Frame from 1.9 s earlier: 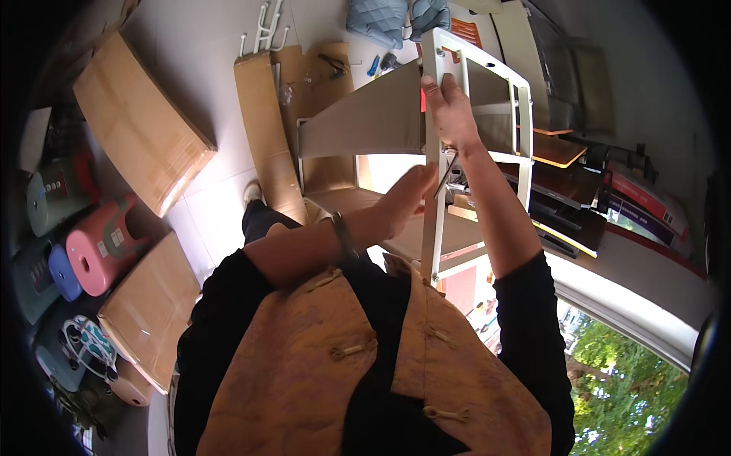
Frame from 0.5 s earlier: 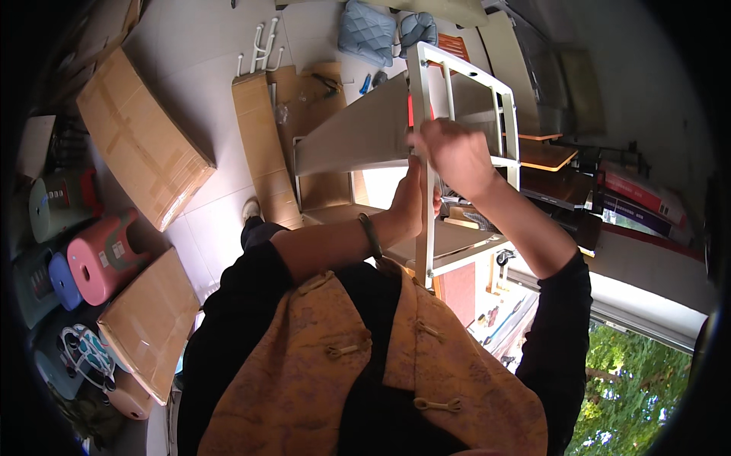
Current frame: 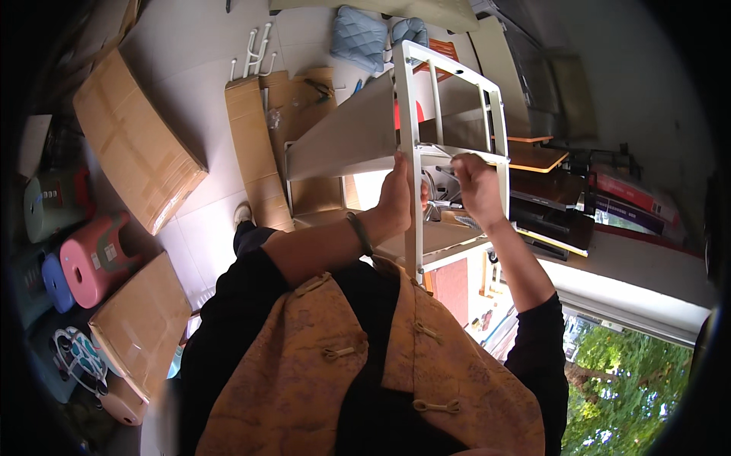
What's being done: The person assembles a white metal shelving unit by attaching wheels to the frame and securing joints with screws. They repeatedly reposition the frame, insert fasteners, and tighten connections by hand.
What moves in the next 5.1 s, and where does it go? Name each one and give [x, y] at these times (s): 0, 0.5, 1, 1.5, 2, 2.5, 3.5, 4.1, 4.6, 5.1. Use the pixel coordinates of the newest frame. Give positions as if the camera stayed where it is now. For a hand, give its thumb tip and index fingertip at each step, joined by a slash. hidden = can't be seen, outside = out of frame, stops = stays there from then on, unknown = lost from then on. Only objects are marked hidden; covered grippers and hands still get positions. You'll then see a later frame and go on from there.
metal hex key: [441, 152] [396, 152] [441, 183] [440, 162] [438, 163] [436, 165] [423, 166] [444, 145] [435, 165] [431, 131]
left hand: [394, 150]/[420, 179] [399, 172]/[421, 207] [428, 181]/[427, 196] [436, 193]/[431, 198] [436, 194]/[431, 201] [436, 198]/[431, 205] [434, 201]/[433, 207] [435, 197]/[430, 204] [436, 200]/[431, 203] [437, 204]/[432, 206]
right hand: [457, 160]/[456, 161] [398, 155]/[413, 143] [450, 166]/[452, 173] [455, 186]/[442, 166] [416, 109]/[414, 104] [436, 196]/[444, 189] [415, 186]/[427, 170] [456, 144]/[453, 157] [441, 188]/[446, 160] [421, 95]/[423, 114]

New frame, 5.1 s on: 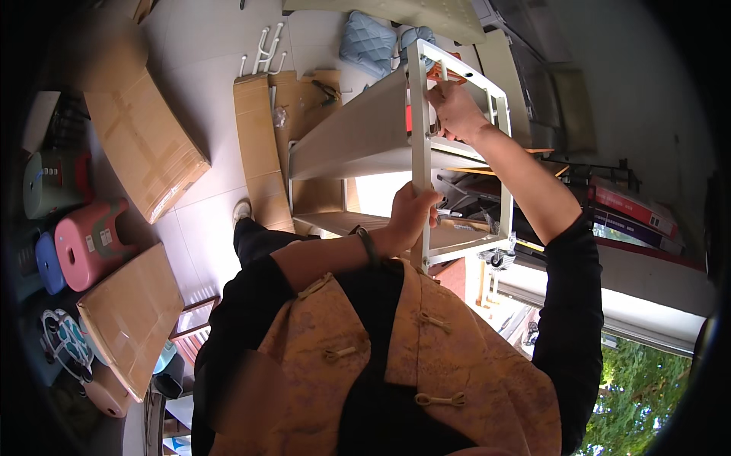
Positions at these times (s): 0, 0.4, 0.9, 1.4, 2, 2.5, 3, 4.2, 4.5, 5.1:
white metal shelving unit: [428, 160] [430, 161] [427, 164] [427, 164] [427, 159] [430, 160] [436, 152] [455, 186] [447, 176] [435, 167]
metal hex key: [435, 125] [434, 131] [433, 140] [433, 152] [433, 167] hidden hidden hidden [485, 187] [439, 252]
left hand: [439, 195]/[434, 197] [439, 194]/[433, 197] [440, 196]/[434, 199] [438, 196]/[433, 198] [434, 197]/[429, 201] [435, 185]/[429, 191] [433, 185]/[421, 188] [413, 235]/[406, 220] [414, 232]/[410, 218] [398, 259]/[409, 227]
right hand: [427, 90]/[427, 109] [437, 125]/[437, 109] [435, 140]/[445, 148] [429, 141]/[433, 149] [437, 170]/[437, 141] [411, 98]/[428, 127] [420, 114]/[426, 113] [448, 112]/[443, 96] [501, 185]/[485, 156] [445, 257]/[448, 249]

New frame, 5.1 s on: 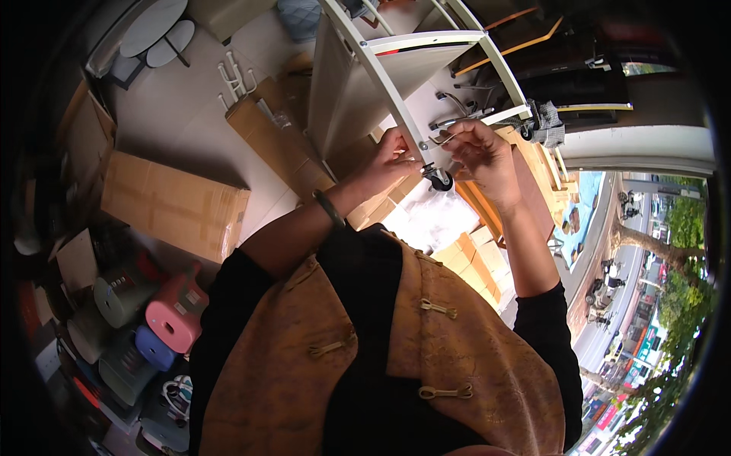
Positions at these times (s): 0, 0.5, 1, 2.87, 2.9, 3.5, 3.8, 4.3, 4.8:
white metal shelving unit: [400, 71] [417, 111] [409, 88] [414, 102] [416, 102] [430, 99] [432, 96] [462, 97] [449, 88]
metal hex key: [444, 140] [466, 189] [443, 173] hidden hidden [428, 166] hidden hidden hidden
left hand: [419, 167]/[414, 135] [417, 153]/[421, 144] [423, 151]/[426, 152] [458, 167]/[453, 165] [459, 168]/[454, 167] [392, 144]/[399, 151] [384, 125]/[385, 138] [435, 149]/[424, 130] [487, 145]/[487, 118]
right hand: [454, 141]/[451, 133] [462, 186]/[465, 181] [463, 160]/[460, 162] [455, 167]/[441, 166] [456, 171]/[443, 166] [442, 173]/[439, 180] [478, 176]/[479, 187] [501, 128]/[498, 129] [490, 111]/[482, 122]

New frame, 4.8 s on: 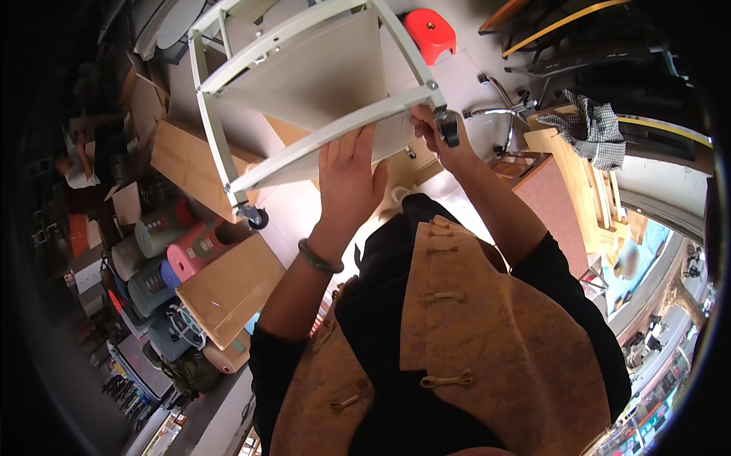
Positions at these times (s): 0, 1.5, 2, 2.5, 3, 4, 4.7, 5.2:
white metal shelving unit: [314, 91] [342, 85] [342, 90] [340, 98] [358, 89] [362, 89] [349, 89] [360, 77]
left hand: [383, 163]/[371, 125] [406, 134]/[382, 111] [404, 111]/[395, 112] [397, 117]/[387, 115] [413, 119]/[421, 125] [444, 137]/[446, 140] [433, 128]/[445, 126] [436, 129]/[443, 127]
right hand: [414, 108]/[412, 123] [431, 80]/[421, 95] [403, 75]/[432, 76] [427, 86]/[423, 98] [411, 116]/[416, 115] [444, 136]/[441, 129] [427, 131]/[437, 124] [435, 134]/[440, 127]

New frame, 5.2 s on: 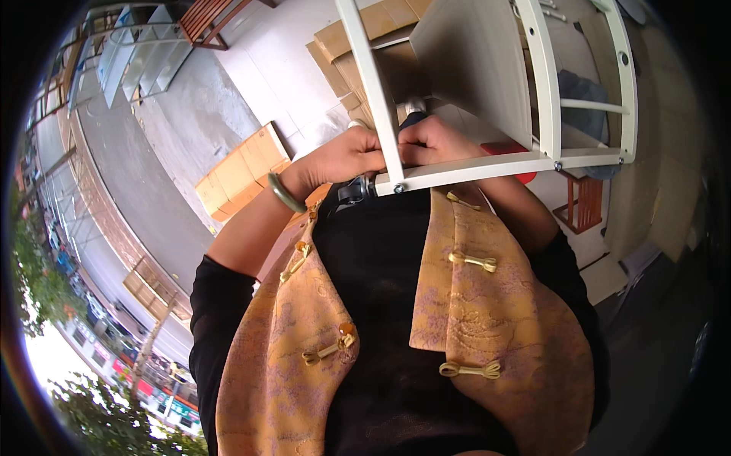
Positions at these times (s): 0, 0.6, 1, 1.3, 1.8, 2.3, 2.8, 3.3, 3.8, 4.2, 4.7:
white metal shelving unit: [480, 91] [454, 113] [452, 110] [435, 121] [433, 143] [438, 132] [431, 117] [436, 110] [434, 106] [437, 96] [458, 62]
left hand: [397, 158]/[400, 165] [377, 174]/[383, 170] [364, 165]/[372, 170] [379, 137]/[397, 145] [388, 141]/[395, 145] [359, 163]/[393, 173] [336, 186]/[354, 183] [363, 183]/[370, 165] [360, 178]/[370, 167] [352, 169]/[370, 156] [345, 102]/[351, 68]
right hand: [393, 156]/[401, 160] [385, 167]/[397, 174] [406, 122]/[412, 143] [386, 114]/[378, 124] [388, 119]/[373, 122] [380, 123]/[358, 133] [384, 128]/[391, 146] [377, 170]/[384, 165] [380, 167]/[382, 171] [378, 141]/[385, 155] [445, 168]/[442, 176]

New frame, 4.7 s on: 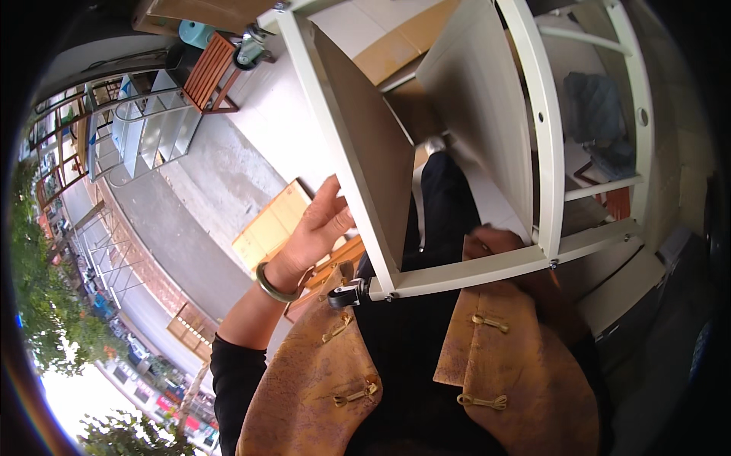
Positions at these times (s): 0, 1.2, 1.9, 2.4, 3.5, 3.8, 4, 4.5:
white metal shelving unit: [463, 142] [475, 115] [487, 116] [469, 107] [446, 154] [454, 147] [445, 135] [434, 110]
left hand: [358, 213]/[357, 168] [348, 205]/[355, 200] [283, 142]/[290, 143] [257, 53]/[261, 57] [256, 100]/[267, 98] [258, 86]/[269, 82] [279, 85]/[289, 83] [334, 75]/[346, 84]
right hand: [463, 248]/[462, 251] [517, 241]/[525, 191] [464, 274]/[481, 238] [425, 236]/[443, 236] [445, 218]/[463, 224] [443, 221]/[456, 222] [437, 221]/[446, 222] [359, 201]/[369, 210]

